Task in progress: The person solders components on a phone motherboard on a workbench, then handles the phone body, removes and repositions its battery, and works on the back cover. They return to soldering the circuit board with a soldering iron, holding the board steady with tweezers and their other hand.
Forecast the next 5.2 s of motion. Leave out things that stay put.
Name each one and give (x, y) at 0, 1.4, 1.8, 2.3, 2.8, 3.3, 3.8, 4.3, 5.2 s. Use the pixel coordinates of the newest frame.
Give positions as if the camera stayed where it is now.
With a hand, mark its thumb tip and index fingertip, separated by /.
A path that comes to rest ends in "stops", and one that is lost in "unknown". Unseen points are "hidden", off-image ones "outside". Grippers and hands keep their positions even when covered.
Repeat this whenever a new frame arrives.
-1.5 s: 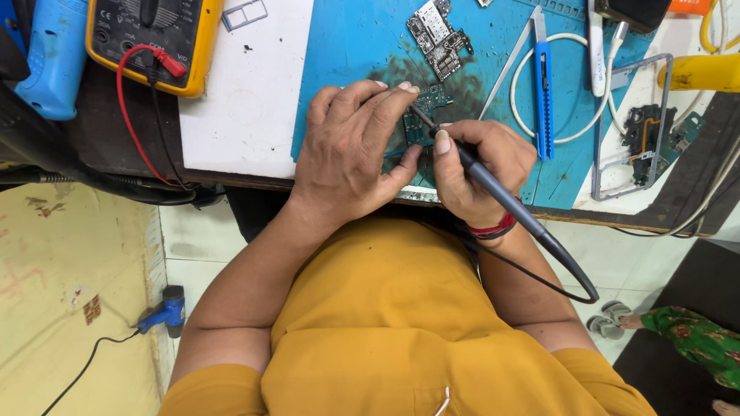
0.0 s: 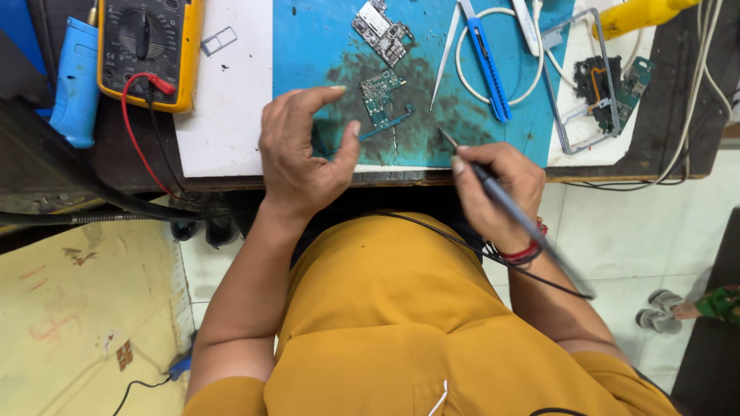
grey soldering iron: (509, 205) (453, 171) (441, 159) (428, 150) (421, 153) (420, 153) (420, 153) (422, 153) (426, 159)
green circuit board: (383, 97) (348, 85) stops
left hand: (351, 126)/(336, 96) (342, 107)/(318, 57) (335, 113)/(320, 71) (337, 112)/(330, 98) (337, 112)/(330, 96) (341, 110)/(329, 98) (340, 111)/(329, 99) (338, 109)/(329, 97) (334, 115)/(329, 101)
right hand: (461, 158)/(467, 151) (416, 136)/(441, 104) (382, 121)/(387, 115) (374, 113)/(377, 109) (371, 115)/(375, 110) (371, 116)/(373, 109) (370, 116)/(372, 109) (370, 116)/(372, 109) (374, 119)/(376, 115)

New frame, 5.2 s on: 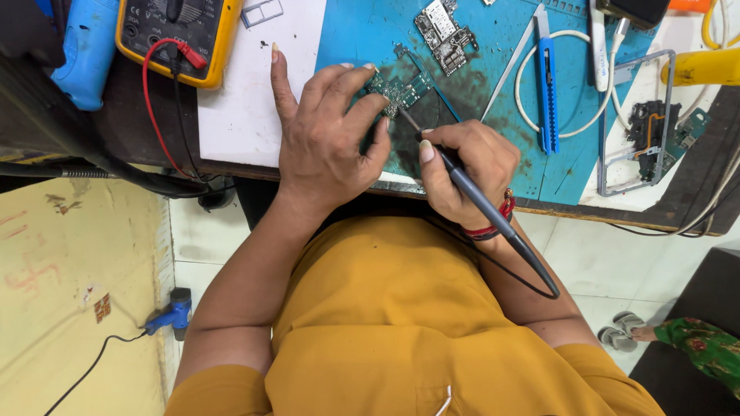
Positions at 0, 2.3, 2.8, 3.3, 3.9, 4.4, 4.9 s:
black smartphone with open back: hidden hidden hidden hidden (389, 117) (407, 135) (402, 140)
left hand: (381, 124)/(378, 107) (236, 223)/(115, 197) (319, 240)/(288, 226) (319, 164)/(323, 112) (360, 127)/(367, 107) (377, 134)/(389, 97) (395, 157)/(400, 158)

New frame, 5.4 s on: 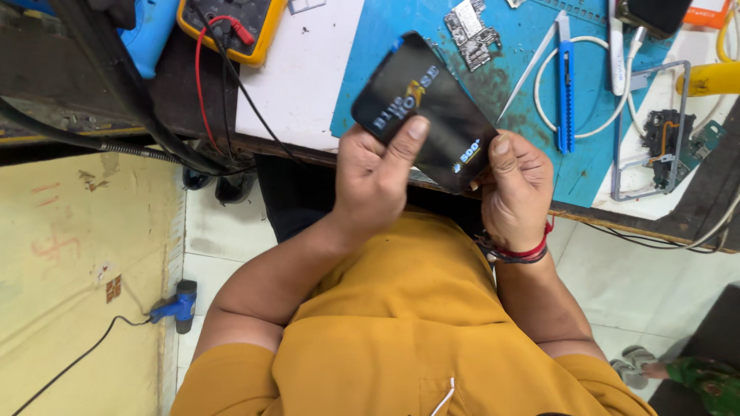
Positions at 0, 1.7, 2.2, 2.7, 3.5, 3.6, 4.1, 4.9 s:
black smartphone with open back: (424, 113) (401, 121) (391, 121) (395, 127) (394, 115) (396, 115) (387, 117) (378, 119)
white phone battery: hidden hidden hidden hidden (428, 153) (418, 157) (407, 154) (396, 150)
left hand: (419, 126)/(412, 155) (345, 95)/(446, 84) (326, 93)/(439, 83) (335, 99)/(440, 85) (338, 110)/(421, 87) (340, 110)/(425, 87) (329, 111)/(423, 90) (320, 113)/(416, 93)

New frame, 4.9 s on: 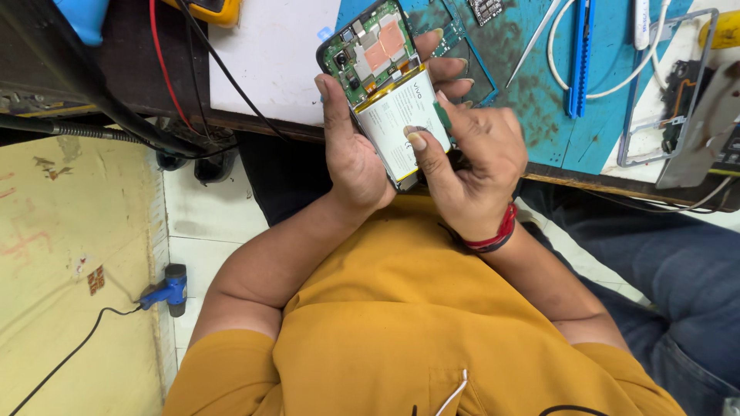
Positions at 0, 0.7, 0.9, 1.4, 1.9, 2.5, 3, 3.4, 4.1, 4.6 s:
black smartphone with open back: (382, 88) (402, 105) (414, 105) (433, 116) (447, 124) (443, 121) (456, 127) (422, 108) (456, 126) (424, 111)
white phone battery: (404, 125) (416, 129) (417, 142) (432, 157) (445, 166) (446, 157) (453, 163) (435, 134) (436, 128) (436, 122)
left hand: (313, 84)/(425, 55) (440, 128)/(442, 74) (446, 136)/(447, 84) (450, 145)/(464, 91) (455, 170)/(465, 160) (458, 162)/(473, 147) (461, 169)/(467, 159) (457, 150)/(468, 106) (495, 179)/(481, 88) (360, 105)/(400, 42)
right hand: (413, 134)/(434, 98) (459, 117)/(480, 70) (445, 102)/(459, 70) (455, 115)/(472, 77) (468, 119)/(478, 91) (466, 117)/(470, 88) (473, 120)/(490, 93) (473, 201)/(469, 114) (395, 289)/(464, 143) (450, 167)/(468, 131)

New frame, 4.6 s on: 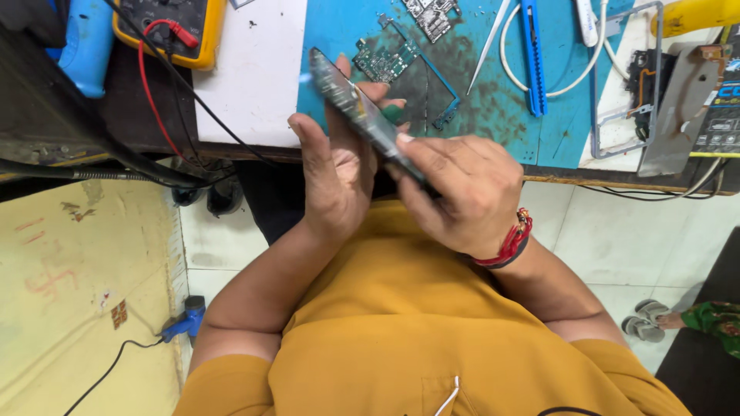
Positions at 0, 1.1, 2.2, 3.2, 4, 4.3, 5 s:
black smartphone with open back: (370, 121) (400, 161) (395, 155) (400, 155) (408, 108) (411, 102) (433, 80)
left hand: (306, 120)/(347, 64) (388, 134)/(406, 138) (390, 129)/(398, 120) (396, 130)/(401, 119) (404, 80)/(412, 65) (413, 70)/(419, 60) (439, 36)/(445, 28)
right hand: (404, 170)/(410, 134) (437, 182)/(431, 172) (434, 171)/(431, 168) (439, 171)/(436, 169) (450, 127)/(447, 127) (456, 124)/(453, 121) (481, 100)/(475, 100)

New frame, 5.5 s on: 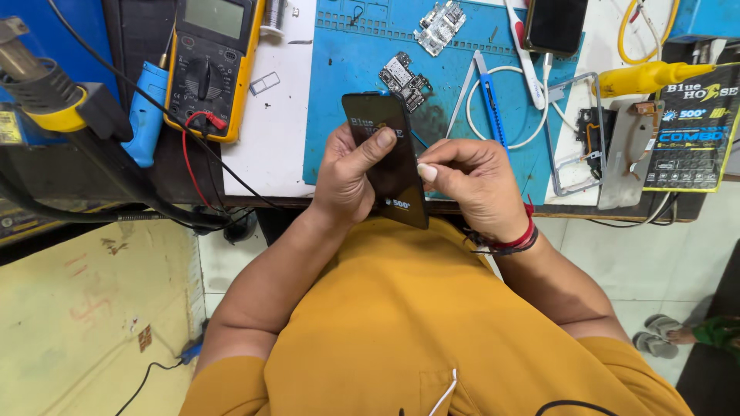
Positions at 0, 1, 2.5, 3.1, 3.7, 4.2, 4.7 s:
black smartphone with open back: (386, 159) (395, 140) (385, 156) (382, 156) (385, 157) (389, 162) (388, 170)
left hand: (386, 132)/(391, 128) (397, 109)/(406, 105) (385, 127)/(392, 123) (382, 128)/(389, 125) (386, 129)/(393, 126) (390, 135)/(395, 130) (389, 144)/(394, 139)
right hand: (427, 170)/(422, 168) (438, 152)/(433, 148) (424, 170)/(418, 166) (422, 170)/(416, 166) (425, 170)/(419, 167) (428, 175)/(423, 173) (428, 184)/(423, 182)

